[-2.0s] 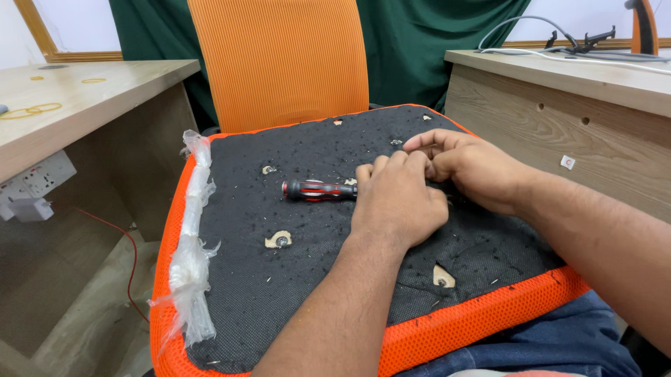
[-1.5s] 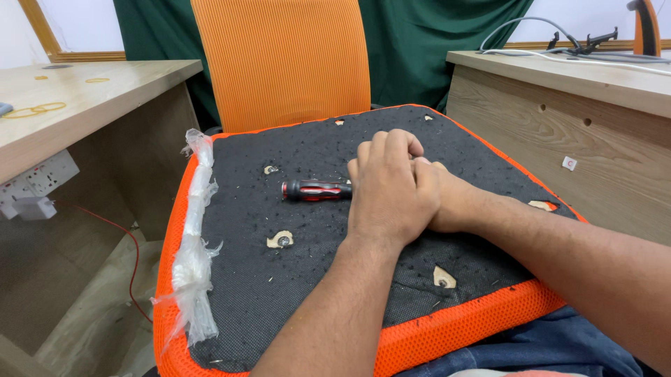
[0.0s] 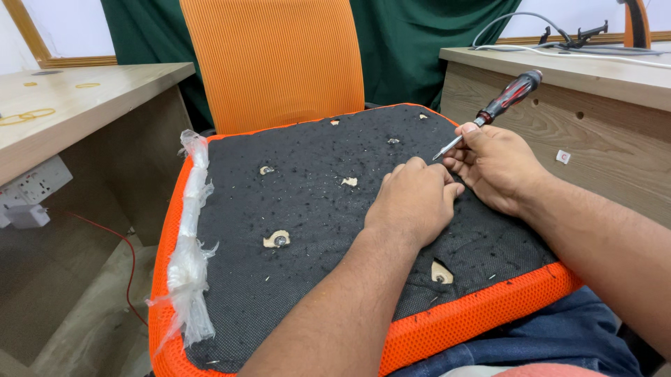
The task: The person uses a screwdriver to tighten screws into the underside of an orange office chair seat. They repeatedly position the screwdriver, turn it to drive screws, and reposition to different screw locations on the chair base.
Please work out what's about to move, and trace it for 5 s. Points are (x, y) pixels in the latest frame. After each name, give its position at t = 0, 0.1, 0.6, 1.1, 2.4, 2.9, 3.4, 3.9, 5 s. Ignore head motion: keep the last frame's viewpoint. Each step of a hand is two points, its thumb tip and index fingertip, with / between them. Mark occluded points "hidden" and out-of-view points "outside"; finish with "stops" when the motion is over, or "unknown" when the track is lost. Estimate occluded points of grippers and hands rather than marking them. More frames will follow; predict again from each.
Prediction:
red and black screwdriver: (493, 111) (493, 113) (504, 111) (497, 95) (479, 100) (471, 104) (475, 99) (473, 98) (478, 103)
left hand: (460, 189)/(447, 186) (460, 185)/(448, 191) (468, 193)/(456, 193) (464, 186)/(440, 193) (452, 191)/(444, 189) (459, 196)/(433, 188) (457, 198)/(441, 191) (459, 194)/(444, 190) (450, 197)/(444, 166)
right hand: (469, 125)/(457, 139) (474, 124)/(461, 139) (482, 123)/(465, 135) (475, 126)/(465, 134) (453, 149)/(457, 151) (455, 147)/(442, 148) (457, 149)/(450, 145) (458, 150)/(439, 136) (451, 153)/(452, 147)

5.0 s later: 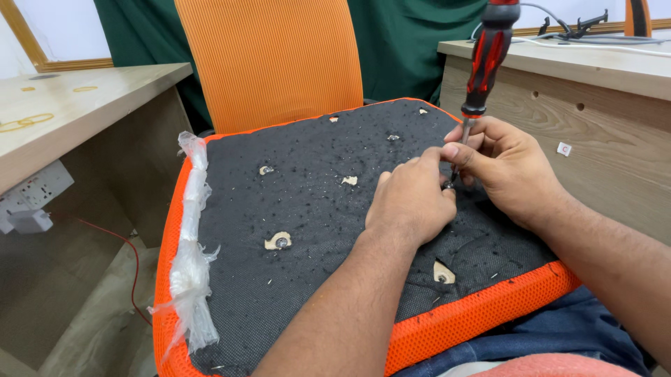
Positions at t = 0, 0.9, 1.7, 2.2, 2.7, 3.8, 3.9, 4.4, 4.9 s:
red and black screwdriver: (476, 97) (478, 93) (489, 94) (478, 97) (462, 94) (463, 96) (465, 98) (449, 101) (468, 97)
left hand: (450, 194)/(443, 162) (456, 189)/(438, 164) (447, 191)/(442, 160) (450, 188)/(441, 184) (439, 187)/(436, 177) (438, 194)/(442, 178) (436, 194)/(436, 178) (437, 197)/(438, 182) (427, 188)/(417, 162)
right hand: (450, 149)/(451, 143) (449, 149)/(454, 148) (457, 141)/(449, 141) (450, 145)/(445, 148) (452, 146)/(444, 145) (451, 144)/(446, 150) (450, 145)/(447, 150) (443, 155)/(440, 152) (451, 147)/(450, 145)

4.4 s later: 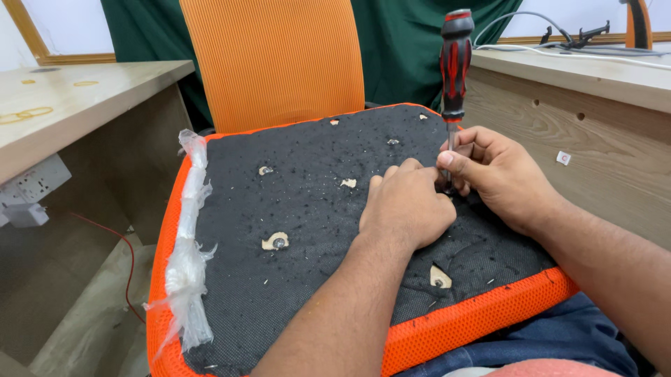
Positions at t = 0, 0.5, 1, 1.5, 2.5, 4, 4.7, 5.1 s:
red and black screwdriver: (453, 104) (473, 101) (469, 100) (470, 99) (461, 99) (477, 105) stops
left hand: (439, 201)/(440, 186) (429, 192)/(419, 165) (434, 190)/(417, 170) stops
right hand: (446, 159)/(443, 155) (454, 150)/(454, 149) (456, 150)/(449, 142) (458, 144)/(446, 143) (453, 147)/(448, 140) (455, 148)/(452, 147) (463, 141)/(444, 140) (457, 145)/(446, 142)

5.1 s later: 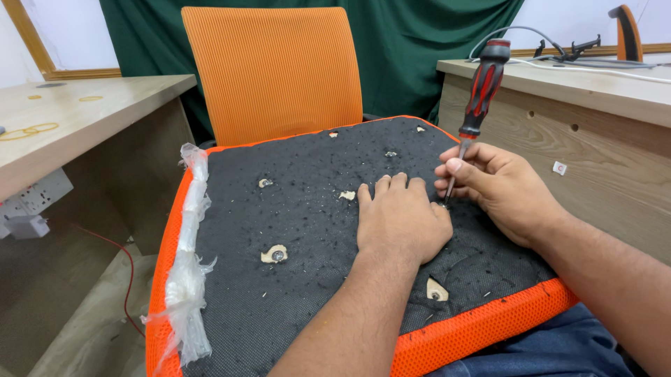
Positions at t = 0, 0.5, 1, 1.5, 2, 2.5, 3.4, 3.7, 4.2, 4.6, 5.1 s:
red and black screwdriver: (472, 121) (473, 122) (466, 122) (469, 124) (462, 123) (459, 125) (471, 125) (468, 122) (457, 124) (453, 126) (461, 126)
right hand: (453, 163)/(443, 160) (452, 163)/(443, 162) (450, 165)/(448, 164) (452, 163)/(447, 167) (446, 169)/(439, 173) (448, 165)/(437, 170) (447, 171)/(435, 173) (454, 163)/(434, 165) (448, 168)/(438, 171) (445, 173)/(445, 173) (450, 170)/(446, 168)

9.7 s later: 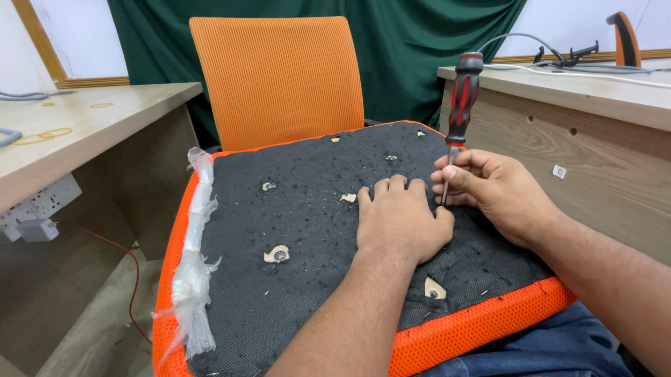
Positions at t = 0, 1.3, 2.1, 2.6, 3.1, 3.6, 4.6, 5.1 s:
red and black screwdriver: (457, 130) (459, 132) (456, 133) (454, 133) (513, 134) (392, 122) (367, 147) (341, 160)
orange chair seat with black underside: (349, 238) (349, 238) (349, 238) (361, 238) (392, 233) (380, 232) (404, 227) (404, 227)
small metal screw: hidden hidden (445, 216) (451, 212) (481, 205) stops
left hand: (442, 213)/(415, 193) (439, 211)/(413, 191) (431, 224)/(414, 196) (354, 218)/(353, 196) (379, 204)/(378, 192) (373, 236)/(365, 212) (332, 233)/(327, 228) (339, 254)/(320, 254)
right hand: (450, 170)/(440, 168) (438, 176)/(443, 178) (436, 178)/(435, 180) (443, 176)/(440, 180) (520, 161)/(515, 161) (397, 151)/(384, 156) (370, 156)/(356, 166) (334, 208)/(328, 200)

